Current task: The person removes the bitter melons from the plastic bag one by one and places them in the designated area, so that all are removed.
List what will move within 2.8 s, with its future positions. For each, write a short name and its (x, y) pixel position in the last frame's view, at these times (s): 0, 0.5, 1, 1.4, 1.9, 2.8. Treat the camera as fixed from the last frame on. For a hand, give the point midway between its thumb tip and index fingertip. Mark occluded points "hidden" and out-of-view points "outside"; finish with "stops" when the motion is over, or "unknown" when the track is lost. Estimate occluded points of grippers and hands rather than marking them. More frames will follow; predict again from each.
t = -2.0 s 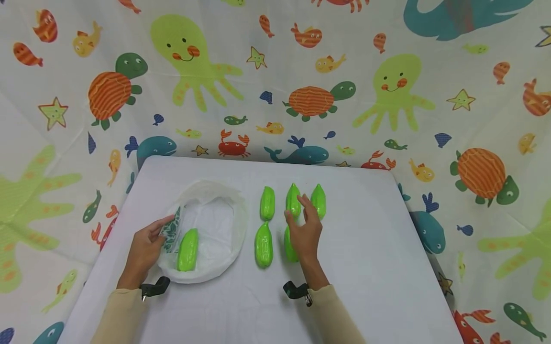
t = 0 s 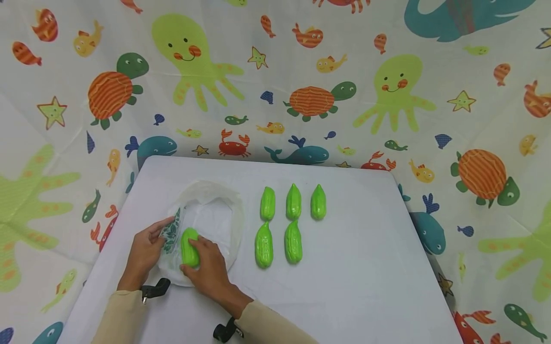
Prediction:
green bitter melon: (190, 247) (193, 245) (203, 236) (221, 230) (247, 226) (299, 230)
right hand: (179, 253) (183, 250) (196, 242) (214, 237) (240, 234) (294, 237)

